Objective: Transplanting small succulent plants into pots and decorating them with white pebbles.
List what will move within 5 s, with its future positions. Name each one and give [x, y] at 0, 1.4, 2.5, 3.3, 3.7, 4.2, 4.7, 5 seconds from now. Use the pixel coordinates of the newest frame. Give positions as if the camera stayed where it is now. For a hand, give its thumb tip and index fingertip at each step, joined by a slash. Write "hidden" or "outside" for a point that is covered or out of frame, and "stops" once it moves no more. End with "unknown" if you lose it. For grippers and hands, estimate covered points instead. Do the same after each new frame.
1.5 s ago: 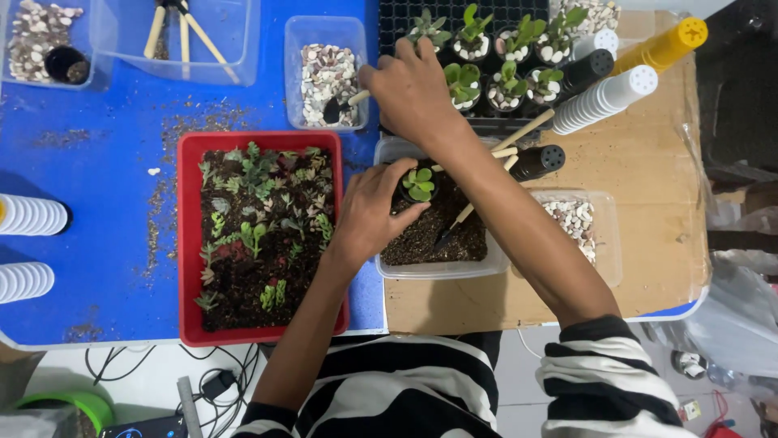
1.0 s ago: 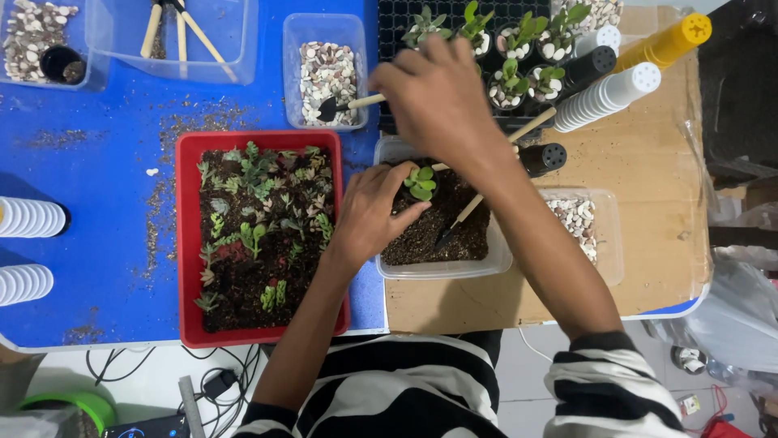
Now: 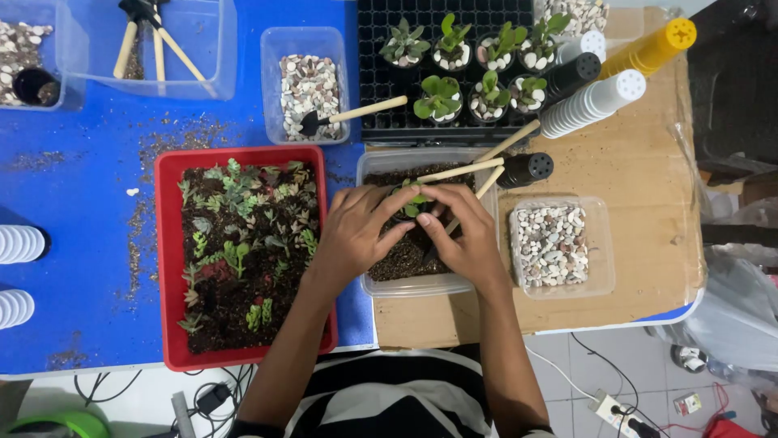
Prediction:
narrow mini trowel with wooden handle: [464, 212] [465, 203] [497, 209] [532, 195] [451, 219] [443, 237] [520, 191] [516, 185]
right hand: [420, 213]/[421, 187] [454, 208]/[452, 207] [484, 212]/[483, 209] [502, 176]/[519, 176] [441, 228]/[443, 222] [432, 247]/[433, 242] [503, 200]/[506, 193] [497, 190]/[502, 182]

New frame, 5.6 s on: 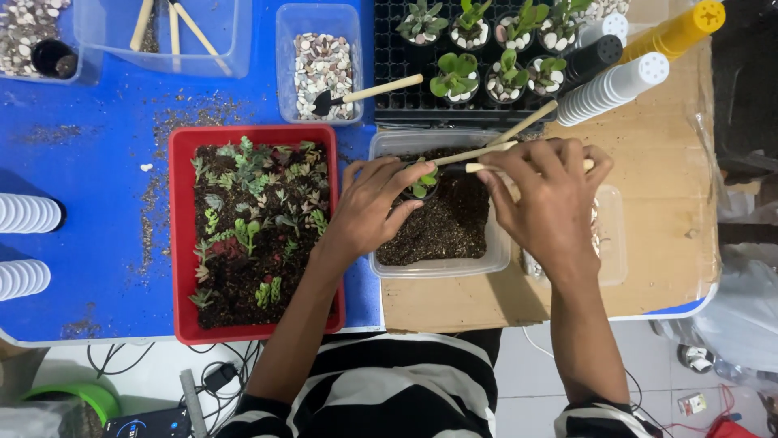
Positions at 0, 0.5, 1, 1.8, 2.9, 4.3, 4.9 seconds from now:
narrow mini trowel with wooden handle: [506, 167] [500, 193] [457, 221] [532, 194] [558, 185] [458, 219] [516, 204]
left hand: [419, 205]/[428, 167] [421, 202]/[427, 161] [422, 204]/[428, 160] [420, 206]/[427, 166] [420, 206]/[428, 170] [416, 203]/[432, 163] [413, 208]/[400, 165]
right hand: [477, 171]/[487, 158] [487, 200]/[487, 192] [448, 231]/[449, 226] [516, 199]/[514, 196] [541, 181]/[555, 180] [448, 232]/[450, 225] [510, 214]/[508, 205]

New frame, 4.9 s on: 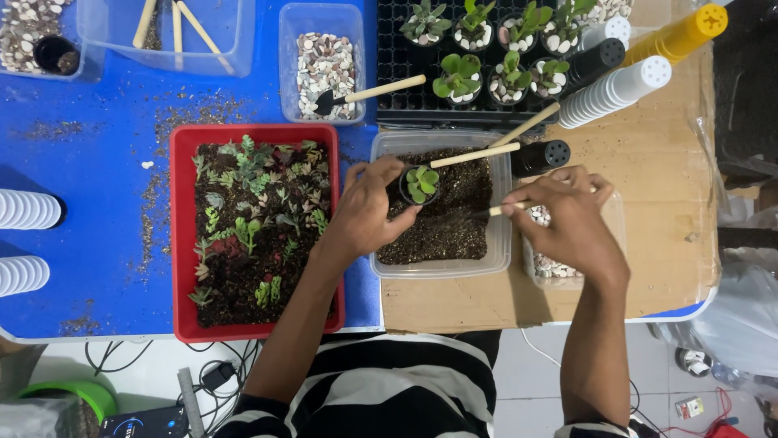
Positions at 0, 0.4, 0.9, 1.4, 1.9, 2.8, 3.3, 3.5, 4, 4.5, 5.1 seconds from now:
narrow mini trowel with wooden handle: [517, 207] [539, 181] [525, 168] [525, 170] [526, 180] [526, 198] [521, 197] [530, 184] [528, 186] [545, 192] [463, 223]
left hand: [414, 210]/[401, 167] [420, 211]/[405, 180] [420, 215]/[406, 181] [421, 215]/[406, 180] [422, 214]/[405, 179] [422, 211]/[403, 177] [417, 219]/[403, 174] [417, 221]/[404, 176] [421, 220]/[405, 170] [423, 213]/[402, 175] [423, 207]/[417, 175]
right hand: [511, 216]/[508, 208] [528, 183]/[529, 189] [509, 169]/[516, 167] [508, 167]/[518, 164] [509, 182]/[516, 175] [513, 200]/[518, 192] [507, 200]/[511, 194] [517, 186]/[521, 178] [513, 188]/[517, 182] [531, 193]/[540, 185] [456, 231]/[456, 223]

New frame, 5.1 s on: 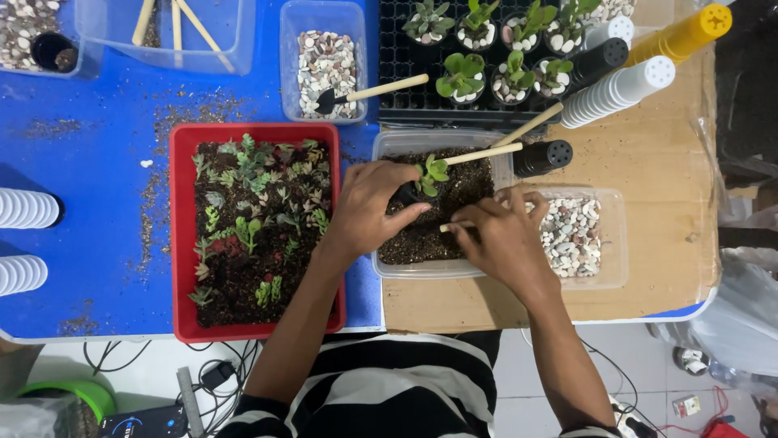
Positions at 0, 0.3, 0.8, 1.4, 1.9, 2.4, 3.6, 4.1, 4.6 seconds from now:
narrow mini trowel with wooden handle: [466, 223] [459, 226] [469, 232] [529, 200] [523, 193] [542, 187] [497, 206] [455, 224] [461, 231]
left hand: [426, 207]/[419, 174] [425, 209]/[422, 174] [427, 207]/[424, 173] [421, 204]/[420, 175] [424, 206]/[420, 175] [427, 205]/[418, 175] [428, 205]/[395, 151] [430, 210]/[414, 163] [428, 211]/[403, 167]
right hand: [458, 231]/[458, 223] [452, 233]/[454, 226] [462, 240]/[461, 232] [517, 201]/[520, 200] [503, 193]/[516, 189] [516, 183]/[531, 182] [487, 209]/[490, 203] [450, 231]/[453, 224] [451, 237]/[454, 231]

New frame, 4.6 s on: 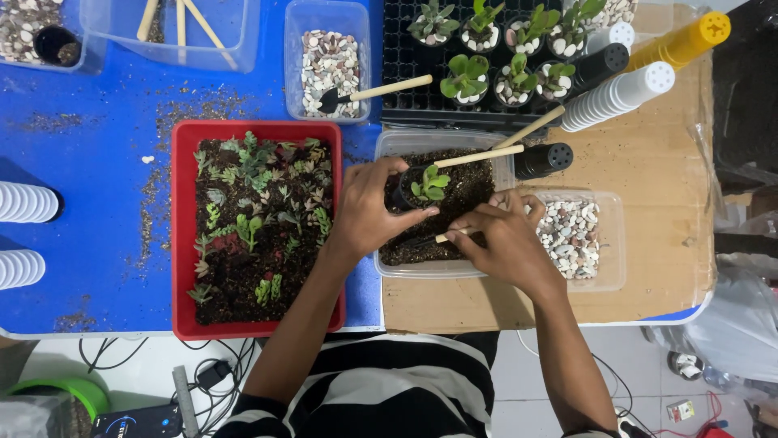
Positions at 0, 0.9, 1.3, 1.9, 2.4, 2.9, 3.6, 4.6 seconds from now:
small black pot with green succulent: [422, 189] [420, 193] [419, 195] [415, 195] [410, 188] [408, 188] [407, 196] [414, 202]
narrow mini trowel with wooden handle: [462, 232] [512, 218] [508, 210] [498, 214] [551, 204] [480, 220] [471, 232] [518, 182]
left hand: [430, 211]/[405, 167] [436, 214]/[412, 170] [433, 216]/[408, 176] [436, 219]/[407, 176] [437, 213]/[411, 168] [435, 212]/[403, 164] [427, 213]/[403, 173] [433, 232]/[413, 177]
right hand: [452, 237]/[455, 231] [505, 221]/[509, 214] [498, 210]/[504, 206] [488, 205]/[502, 216] [532, 203]/[549, 204] [470, 223]/[476, 215] [463, 238]/[469, 233] [503, 181]/[519, 174]

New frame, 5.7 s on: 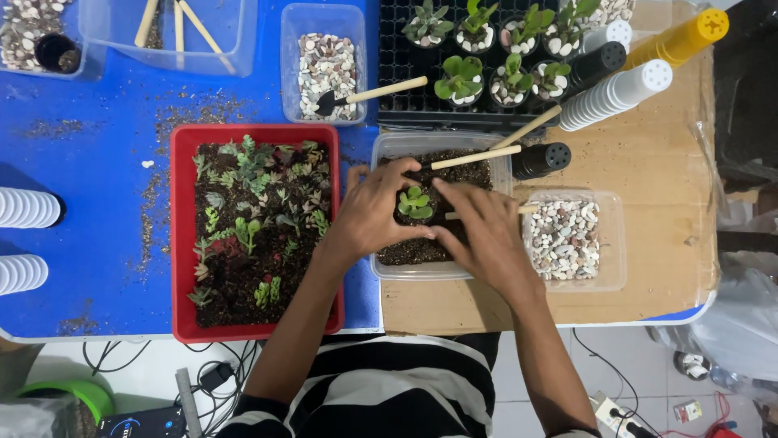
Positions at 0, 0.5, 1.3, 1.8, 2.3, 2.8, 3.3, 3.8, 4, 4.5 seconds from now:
small black pot with green succulent: [415, 206] [416, 205] [421, 204] [425, 202] [428, 203] [434, 200] stops
left hand: [432, 235]/[420, 168] [432, 238]/[418, 169] [437, 249]/[419, 173] [430, 220]/[426, 182] [430, 221]/[428, 183] [437, 243]/[430, 172] [427, 221]/[426, 189] [428, 222]/[430, 184] [427, 222]/[429, 181] [425, 222]/[432, 187]
right hand: [435, 229]/[433, 184] [428, 229]/[423, 195] [425, 240]/[447, 175] [431, 233]/[448, 173] [433, 232]/[452, 183] [437, 226]/[463, 188] [441, 226]/[462, 208] [439, 224]/[450, 206] [441, 225]/[460, 200] [442, 224]/[454, 196]

